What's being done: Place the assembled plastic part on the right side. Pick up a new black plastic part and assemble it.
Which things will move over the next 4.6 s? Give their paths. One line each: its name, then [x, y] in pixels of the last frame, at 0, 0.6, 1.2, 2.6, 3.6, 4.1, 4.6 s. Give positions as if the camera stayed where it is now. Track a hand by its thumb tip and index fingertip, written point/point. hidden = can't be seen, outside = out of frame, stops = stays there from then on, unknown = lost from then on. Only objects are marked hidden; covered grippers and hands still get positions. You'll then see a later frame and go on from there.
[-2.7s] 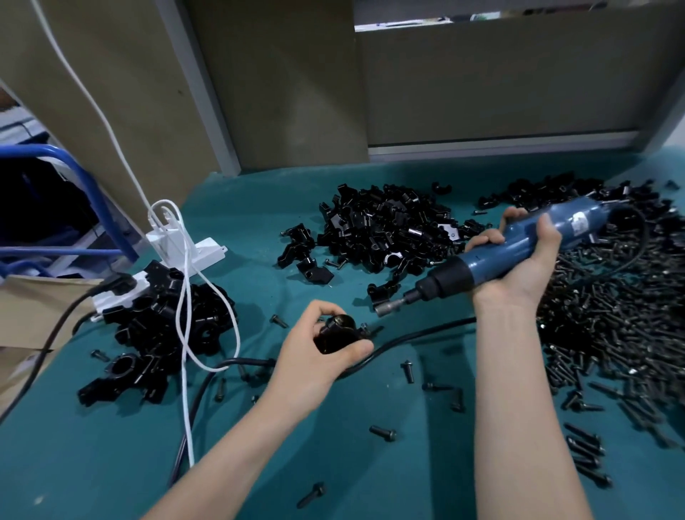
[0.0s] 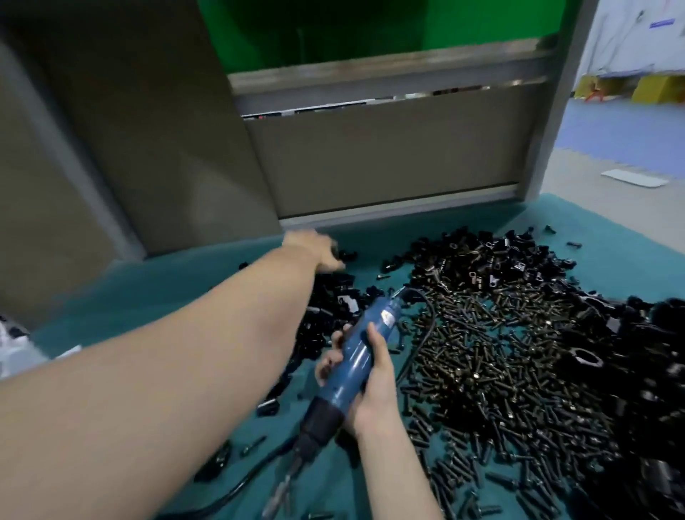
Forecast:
blue electric screwdriver: [345, 381] [348, 378] [309, 362] [310, 398] stops
black plastic clamp assembly: hidden hidden [189, 380] [217, 460] [384, 506] [381, 507] [378, 507]
left hand: [346, 264]/[332, 248] [317, 266]/[320, 274] [178, 365]/[197, 363] [216, 457]/[230, 404] outside/[379, 491] outside/[367, 492] outside/[371, 495]
right hand: [361, 324]/[341, 335] [355, 322]/[332, 337] [284, 321]/[330, 317] [223, 480]/[228, 439] outside/[390, 487] outside/[389, 489] outside/[385, 488]

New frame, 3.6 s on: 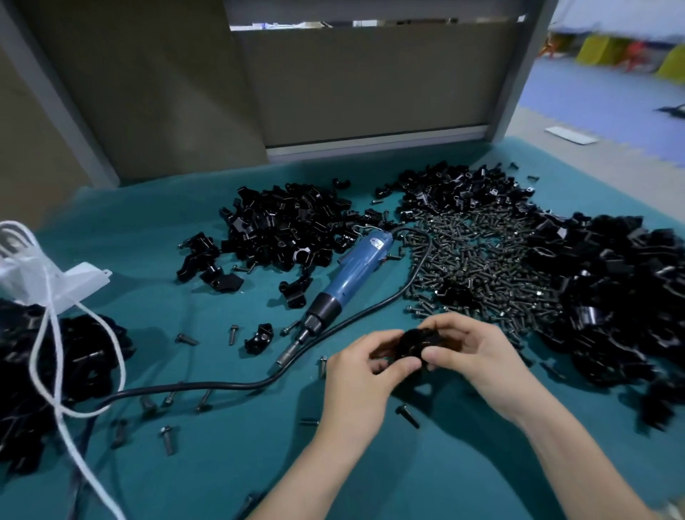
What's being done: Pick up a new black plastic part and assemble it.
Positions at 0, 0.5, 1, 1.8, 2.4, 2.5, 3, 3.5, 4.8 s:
dark metal screw: hidden hidden hidden hidden hidden hidden hidden [413, 247] [390, 338]
right hand: [421, 358]/[419, 334] [419, 363]/[417, 336] [415, 363]/[413, 336] [453, 307]/[444, 288] [437, 256]/[430, 251] [437, 260]/[431, 255] [450, 239]/[443, 231] [420, 242]/[412, 241] [393, 348]/[394, 335]

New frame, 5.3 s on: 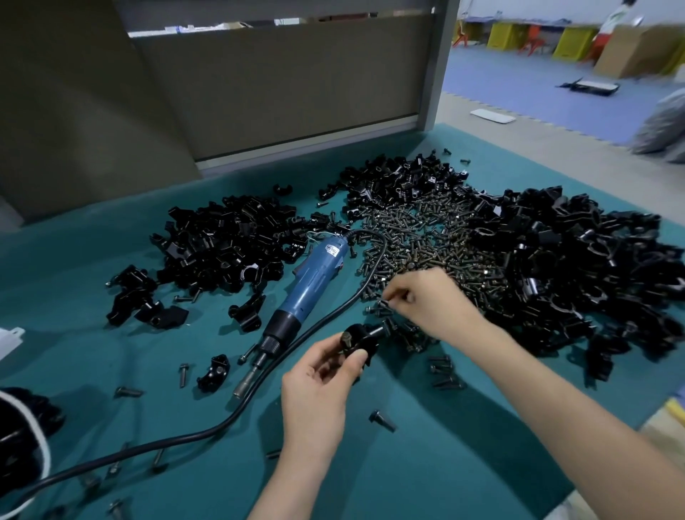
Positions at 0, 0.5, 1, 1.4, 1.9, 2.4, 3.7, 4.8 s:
black plastic clamp assembly: [361, 340] [353, 338] [349, 336] [351, 337] [351, 336] [355, 336] [358, 332] [182, 389]
dark metal screw: hidden hidden hidden [456, 302] [372, 304] [364, 305] [366, 312] hidden
left hand: [360, 352]/[353, 336] [353, 346]/[347, 334] [350, 343]/[340, 333] [349, 343]/[341, 334] [350, 341]/[348, 330] [353, 344]/[344, 331] [364, 345]/[349, 318] [204, 369]/[199, 353]
right hand: [392, 297]/[381, 296] [415, 305]/[402, 304] [472, 300]/[456, 299] [464, 299]/[450, 295] [385, 302]/[365, 292] [362, 303]/[357, 294] [351, 295]/[354, 321] [193, 347]/[191, 377]

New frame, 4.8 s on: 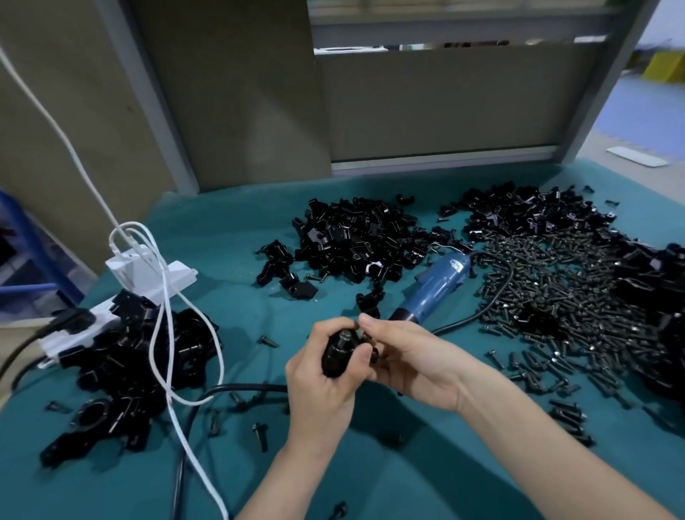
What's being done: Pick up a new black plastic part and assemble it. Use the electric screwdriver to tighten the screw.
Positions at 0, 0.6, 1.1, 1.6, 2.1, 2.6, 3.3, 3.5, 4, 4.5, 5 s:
blue electric screwdriver: [423, 299] [420, 302] [460, 244] [438, 227] [445, 256] [445, 258] [442, 259] [442, 258] [445, 255] [458, 253] [458, 252]
black plastic clamp assembly: [342, 350] [316, 345] [315, 343] [336, 351] [336, 356] [338, 361] [340, 365] [339, 365] [337, 360] [338, 361] [337, 370]
left hand: [370, 337]/[360, 324] [343, 331]/[338, 339] [337, 326]/[337, 336] [362, 340]/[353, 341] [359, 353]/[343, 366] [364, 356]/[357, 363] [366, 360]/[352, 371] [366, 360]/[351, 370] [365, 355]/[350, 363] [350, 339]/[344, 371] [349, 343]/[353, 366]
right hand: [354, 318]/[344, 342] [395, 291]/[450, 260] [452, 217]/[447, 231] [446, 190]/[441, 193] [466, 204]/[457, 212] [457, 207]/[450, 218] [457, 211]/[450, 214] [457, 211]/[449, 215] [462, 211]/[453, 210] [485, 206]/[467, 192] [483, 205]/[466, 191]

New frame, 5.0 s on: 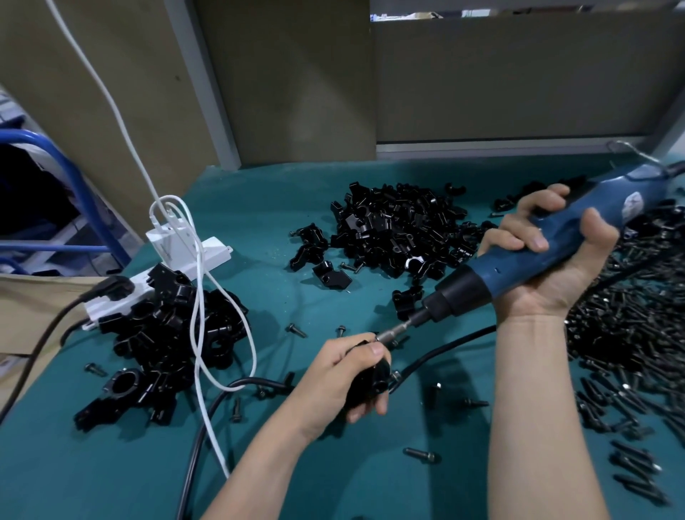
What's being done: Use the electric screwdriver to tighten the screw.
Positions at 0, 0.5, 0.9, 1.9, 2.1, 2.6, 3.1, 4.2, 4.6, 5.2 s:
blue electric screwdriver: [524, 259] [545, 262] [506, 254] [496, 249] [495, 251] [494, 248] [497, 241] [508, 242] [504, 244] [522, 256]
black plastic clamp assembly: [367, 375] [348, 354] [340, 344] [338, 347] [336, 345] [332, 343] [335, 344] [336, 353] [334, 354] [352, 358]
left hand: [383, 349]/[385, 373] [357, 330]/[372, 346] [356, 333]/[359, 345] [354, 337]/[357, 352] [351, 334]/[354, 351] [347, 328]/[350, 348] [349, 328]/[354, 347] [349, 331]/[358, 348] [348, 331]/[357, 348] [368, 355]/[385, 332]
right hand: [570, 207]/[544, 186] [606, 207]/[581, 178] [558, 197]/[532, 186] [543, 199]/[508, 184] [543, 201]/[507, 184] [547, 196]/[509, 178] [545, 195]/[505, 176] [542, 200]/[511, 174] [538, 201]/[507, 175] [579, 212]/[546, 190]

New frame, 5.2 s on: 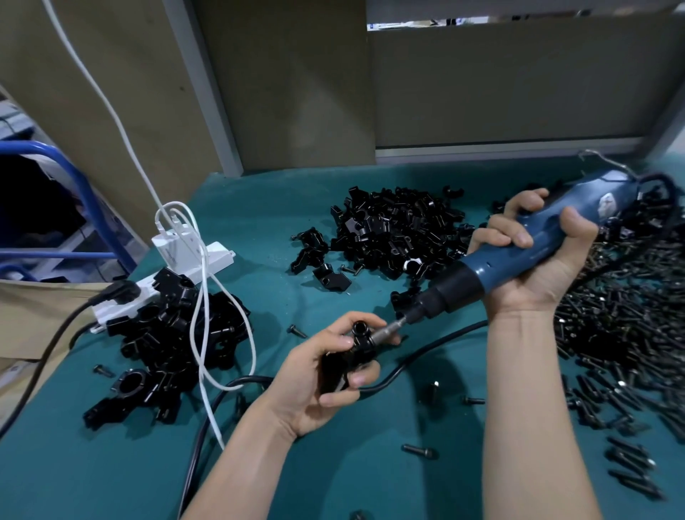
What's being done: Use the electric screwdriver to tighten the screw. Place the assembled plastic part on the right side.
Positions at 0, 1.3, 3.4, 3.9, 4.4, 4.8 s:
blue electric screwdriver: [512, 255] [547, 264] hidden hidden [464, 290] [464, 289]
left hand: [364, 352]/[381, 331] [332, 298]/[362, 325] outside [584, 229]/[602, 203] [515, 182]/[497, 174] [451, 219]/[449, 207]
right hand: [563, 212]/[535, 191] [599, 223]/[582, 209] unknown

